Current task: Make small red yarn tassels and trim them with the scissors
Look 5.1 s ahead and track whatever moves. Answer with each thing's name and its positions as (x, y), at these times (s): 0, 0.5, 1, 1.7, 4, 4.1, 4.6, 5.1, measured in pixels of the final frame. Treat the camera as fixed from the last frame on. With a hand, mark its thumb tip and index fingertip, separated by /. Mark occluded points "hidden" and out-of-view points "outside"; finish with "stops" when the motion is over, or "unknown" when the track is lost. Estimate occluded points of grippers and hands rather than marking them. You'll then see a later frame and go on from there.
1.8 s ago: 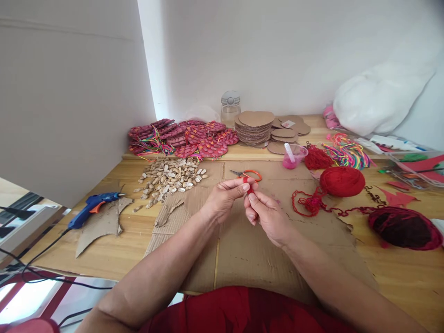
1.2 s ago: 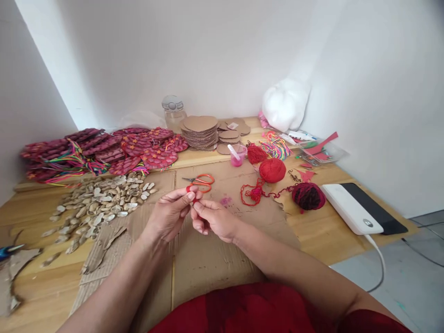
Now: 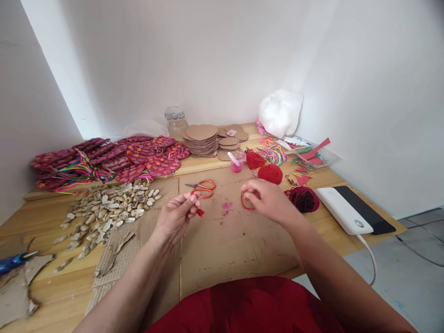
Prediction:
small red yarn tassel: (197, 203) (204, 211) (215, 216) (222, 224) (201, 209) (204, 210) (206, 213) (204, 208)
crinkled crimson yarn strand: (271, 196) (263, 193) (266, 190) (237, 220) (247, 215) (242, 224) (220, 211) (223, 210)
left hand: (198, 197)/(199, 198) (208, 206)/(210, 205) (219, 211)/(220, 211) (230, 223)/(229, 226) (208, 210)/(205, 217) (209, 212)/(207, 219) (210, 215)/(210, 221) (213, 213)/(211, 211)
right hand: (246, 195)/(242, 194) (262, 191)/(260, 192) (267, 185)/(267, 187) (236, 216)/(238, 222) (275, 207)/(278, 203) (259, 212)/(258, 197) (215, 216)/(216, 218) (219, 210)/(223, 215)

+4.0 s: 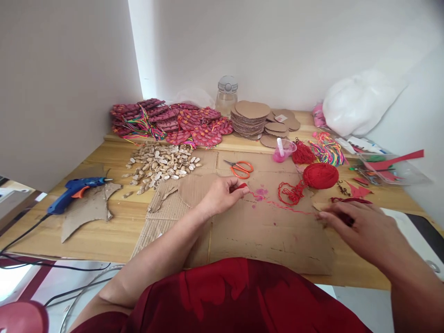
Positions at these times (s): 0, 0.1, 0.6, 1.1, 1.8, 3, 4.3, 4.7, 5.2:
small red yarn tassel: (243, 187) (246, 189) (247, 192) (246, 187) (247, 188) (249, 191) (256, 192) (256, 194) (246, 185)
crinkled crimson yarn strand: (284, 208) (280, 215) (257, 195) (261, 194) (257, 196) (261, 193) (265, 203) (263, 207) (259, 201)
left hand: (251, 189)/(244, 195) (252, 192)/(247, 198) (252, 195)/(249, 200) (255, 194)/(251, 192) (259, 192)/(252, 195) (259, 194)/(256, 192) (263, 198)/(259, 195) (260, 201)/(262, 201) (255, 187)/(249, 190)
right hand: (324, 210)/(328, 207) (306, 209)/(307, 194) (257, 198)/(255, 200) (263, 194)/(263, 199) (261, 194)/(257, 200) (263, 192)/(265, 200) (272, 183)/(254, 192) (269, 184)/(250, 190) (273, 185)/(253, 187)

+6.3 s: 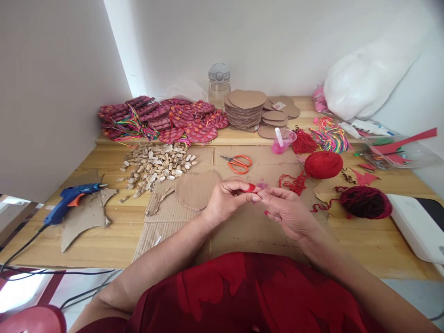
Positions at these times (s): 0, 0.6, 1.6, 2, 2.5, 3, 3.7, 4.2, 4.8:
small red yarn tassel: (251, 189) (227, 170) (181, 183) (177, 189) (167, 190) (163, 193) (203, 216) (232, 207) (229, 209)
crinkled crimson yarn strand: (265, 208) (264, 186) (253, 192) (247, 196) (245, 200) (246, 208) (263, 216) (326, 216) (272, 221)
loose tangle of bright red yarn: (293, 184) (293, 184) (293, 184) (293, 184) (293, 184) (293, 184) (286, 175) (294, 180) (279, 178)
left hand: (263, 200)/(257, 193) (233, 167)/(230, 172) (186, 183)/(181, 184) (181, 189)/(176, 188) (168, 190)/(163, 189) (163, 191)/(159, 190) (206, 219)/(203, 222) (243, 216)/(236, 220) (238, 214)/(233, 219)
right hand: (258, 193)/(257, 196) (290, 197)/(291, 207) (333, 210)/(326, 201) (311, 209)/(303, 199) (307, 209)/(300, 202) (327, 221)/(328, 230) (299, 181)/(291, 167) (251, 214)/(242, 195) (295, 179)/(298, 181)

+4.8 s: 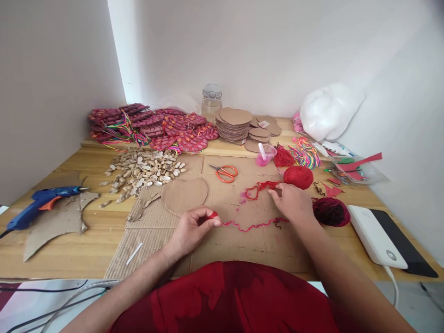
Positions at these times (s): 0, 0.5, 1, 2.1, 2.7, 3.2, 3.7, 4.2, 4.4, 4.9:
small red yarn tassel: (213, 216) (212, 215) (212, 214) (209, 210) (225, 188) (225, 192) (223, 189) (224, 190) (225, 191) (226, 194)
crinkled crimson yarn strand: (251, 227) (246, 228) (253, 226) (246, 229) (251, 218) (250, 216) stops
loose tangle of bright red yarn: (262, 188) (250, 193) (266, 178) (262, 170) stops
left hand: (221, 220)/(216, 225) (220, 219)/(216, 224) (219, 218)/(216, 223) (217, 214)/(214, 218) (233, 187)/(228, 194) (231, 188)/(229, 195) (234, 195)/(231, 191) (233, 193)/(229, 196) stops
right hand: (274, 189)/(278, 191) (257, 189)/(253, 187) (259, 145)/(261, 143) (220, 196)/(216, 182) (232, 192)/(228, 187) (234, 192)/(233, 197) stops

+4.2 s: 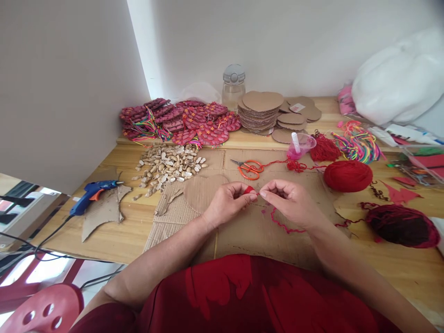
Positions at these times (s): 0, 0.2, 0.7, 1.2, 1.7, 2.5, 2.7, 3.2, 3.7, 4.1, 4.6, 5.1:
small red yarn tassel: (248, 191) (250, 192) (251, 195) (252, 197) (252, 197) (254, 198) (254, 199) (255, 199) (261, 200) (264, 202) (260, 201) (262, 212)
crinkled crimson yarn strand: (279, 224) (279, 224) (277, 224) (277, 225) (275, 222) (271, 218) (272, 219) (278, 218) (281, 222) (285, 224) (284, 223) (337, 231)
left hand: (260, 195)/(255, 197) (260, 197)/(255, 200) (260, 198)/(255, 200) (255, 195)/(254, 197) (251, 194)/(256, 194) (251, 199)/(256, 197) (258, 205)/(260, 198) (253, 188)/(259, 191) (264, 204)/(265, 196) (265, 199)/(265, 205) (265, 208)/(263, 204) (270, 213)/(270, 217)
right hand: (261, 192)/(261, 198) (262, 192)/(262, 198) (259, 193)/(258, 197) (255, 199)/(253, 202) (256, 195)/(255, 197) (260, 190)/(263, 193) (261, 187)/(264, 190) (267, 182)/(271, 185) (268, 183)/(273, 186) (269, 183)/(273, 185) (268, 183)/(272, 186) (273, 183)/(270, 183)

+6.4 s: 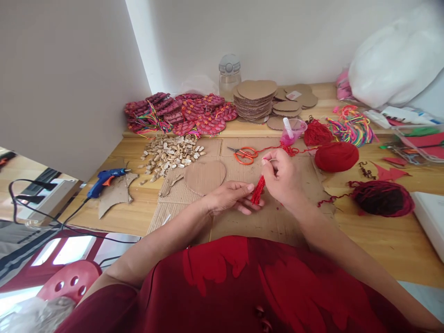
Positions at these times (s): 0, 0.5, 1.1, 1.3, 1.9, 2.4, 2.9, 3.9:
small red yarn tassel: (258, 191) (264, 184) (266, 180) (265, 178) (264, 187) (255, 191) (256, 188) (249, 191)
crinkled crimson yarn strand: (327, 201) (278, 199) (278, 198) (279, 198) (324, 202) (320, 202) (274, 195) (264, 185)
left hand: (257, 185)/(261, 198) (254, 186)/(267, 196) (264, 189)/(266, 194) (260, 188)/(263, 194) (264, 195)/(265, 202) (262, 158)/(273, 165) (262, 172)/(265, 171) (262, 175)/(257, 181)
right hand: (264, 162)/(265, 163) (267, 155)/(269, 156) (270, 153)/(272, 154) (274, 152)/(275, 154) (274, 155)/(272, 156) (262, 164)/(259, 163) (261, 162)/(263, 165) (257, 164)/(259, 168)

